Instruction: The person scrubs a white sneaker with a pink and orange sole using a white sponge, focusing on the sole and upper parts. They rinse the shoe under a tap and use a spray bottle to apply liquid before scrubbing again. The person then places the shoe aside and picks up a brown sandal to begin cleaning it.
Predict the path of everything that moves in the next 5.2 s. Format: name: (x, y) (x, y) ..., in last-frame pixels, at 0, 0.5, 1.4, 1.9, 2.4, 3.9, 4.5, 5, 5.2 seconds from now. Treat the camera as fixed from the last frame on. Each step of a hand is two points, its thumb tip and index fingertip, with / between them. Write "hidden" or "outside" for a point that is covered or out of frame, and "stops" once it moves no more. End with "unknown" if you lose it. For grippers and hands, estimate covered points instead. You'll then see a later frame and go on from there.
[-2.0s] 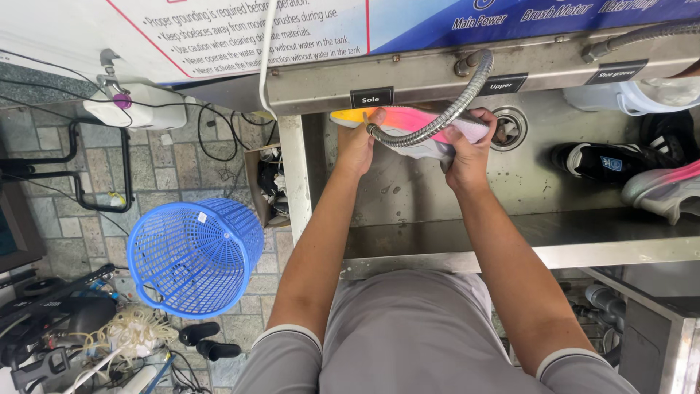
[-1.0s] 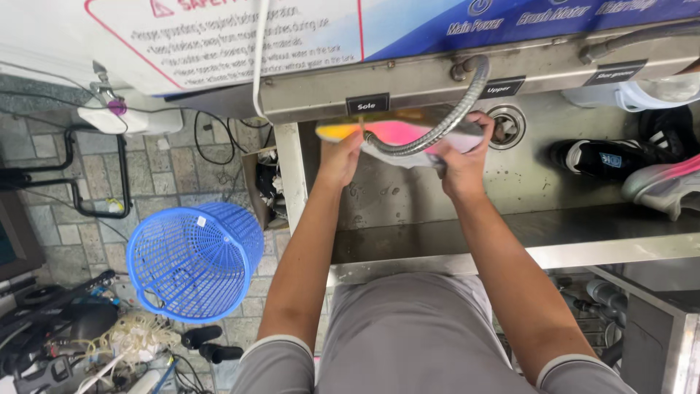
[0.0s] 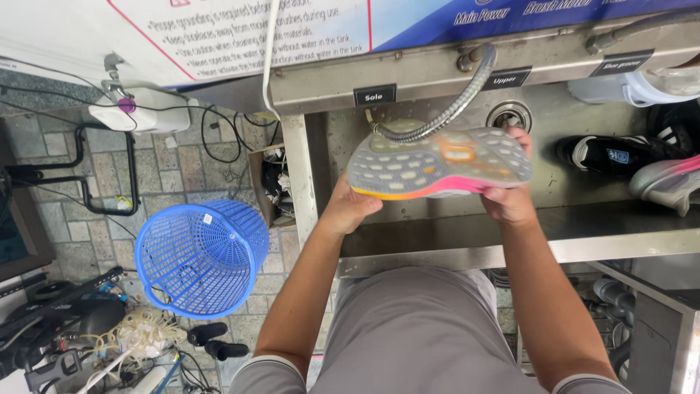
white sneaker with pink and orange sole: (440, 164) (450, 173) (417, 146) (415, 147) (450, 161) (363, 161) (334, 135) (366, 157) (403, 167)
left hand: (381, 204)/(378, 151) (361, 211)/(380, 137) (402, 123)/(394, 114) (397, 127)/(393, 119) (407, 214)/(389, 127) (302, 158)/(306, 143) (282, 120)/(289, 136) (303, 143)/(317, 139) (343, 196)/(347, 148)
right hand: (486, 192)/(509, 129) (498, 210)/(530, 126) (464, 154)/(464, 147) (464, 152)/(467, 145) (507, 182)/(508, 118) (398, 189)/(404, 126) (368, 118)/(371, 109) (408, 153)/(413, 121) (463, 156)/(464, 127)

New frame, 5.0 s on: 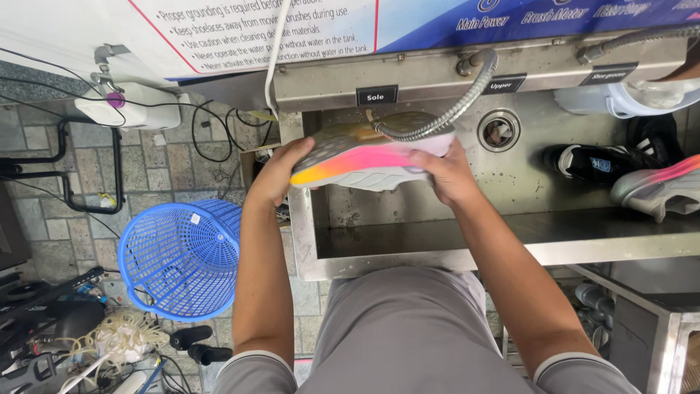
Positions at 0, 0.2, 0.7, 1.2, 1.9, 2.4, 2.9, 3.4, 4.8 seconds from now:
white sneaker with pink and orange sole: (372, 156) (413, 168) (474, 182) (489, 188) (456, 126) (457, 135) (462, 149) (448, 132) (474, 147)
left hand: (308, 141)/(320, 138) (352, 196)/(355, 147) (398, 176)/(404, 164) (413, 142)/(433, 147) (396, 80)/(421, 70) (401, 91)/(436, 80) (403, 117)/(434, 112) (397, 94)/(419, 92) (469, 160)/(460, 127)
right hand: (416, 153)/(420, 120) (472, 157)/(471, 127) (556, 198)/(551, 149) (580, 198)/(525, 174) (470, 136)/(486, 111) (467, 169)/(485, 144) (470, 209)/(497, 167) (461, 146)/(475, 109) (507, 211)/(503, 161)

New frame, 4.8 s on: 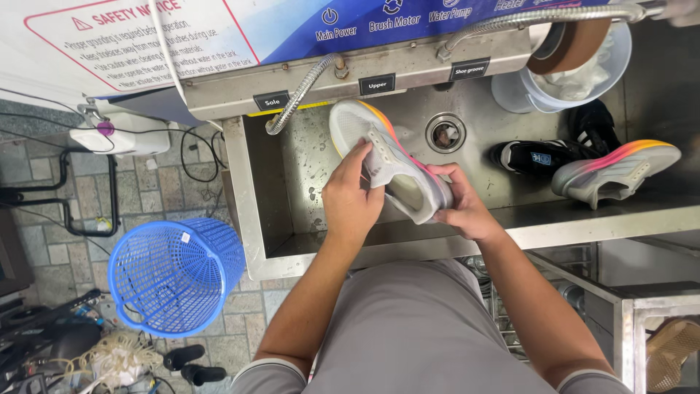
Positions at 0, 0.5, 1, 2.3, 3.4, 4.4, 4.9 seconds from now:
white sneaker with pink and orange sole: (388, 160) (435, 216) (507, 208) (562, 86) (673, 122) stops
cream sneaker with dark stripes and brown sole: (670, 352) (670, 352) (670, 352) (670, 352) (670, 352) (655, 296) (647, 296)
left hand: (383, 172)/(368, 142) (408, 205)/(404, 203) (573, 262)/(580, 259) (612, 134)/(628, 107) outside (538, 257)/(535, 245) (548, 254)/(546, 244)
right hand: (436, 219)/(431, 172) (463, 273)/(498, 214) (521, 344)/(560, 317) (547, 361)/(552, 357) (632, 370)/(630, 373) (597, 301)/(636, 295) (597, 303)/(624, 299)

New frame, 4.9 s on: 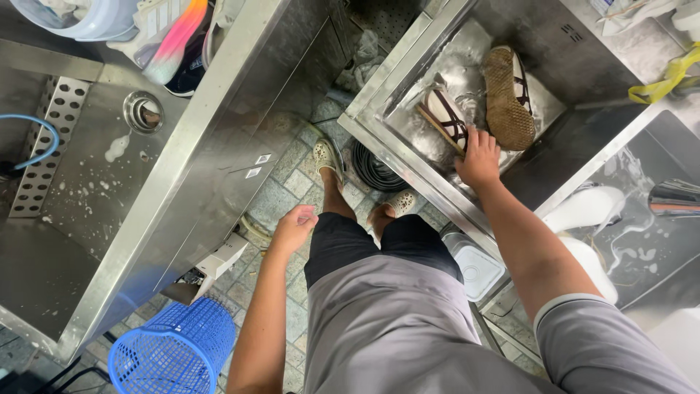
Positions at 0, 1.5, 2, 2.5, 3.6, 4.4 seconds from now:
cream sneaker with dark stripes and brown sole: (446, 120) (520, 91) (516, 113) (505, 141) outside outside
cream sneaker with dark stripes and brown sole: (509, 97) (512, 69) (549, 125) (577, 126) (370, 188) outside
left hand: (316, 218)/(313, 207) (504, 102)/(472, 95) (444, 97)/(457, 96) (421, 112)/(438, 101) (156, 345)/(126, 343) outside
right hand: (461, 157)/(469, 123) (487, 139)/(500, 124) (538, 134)/(561, 122) (626, 159)/(598, 146) (405, 231)/(411, 206) (89, 371)/(28, 311)

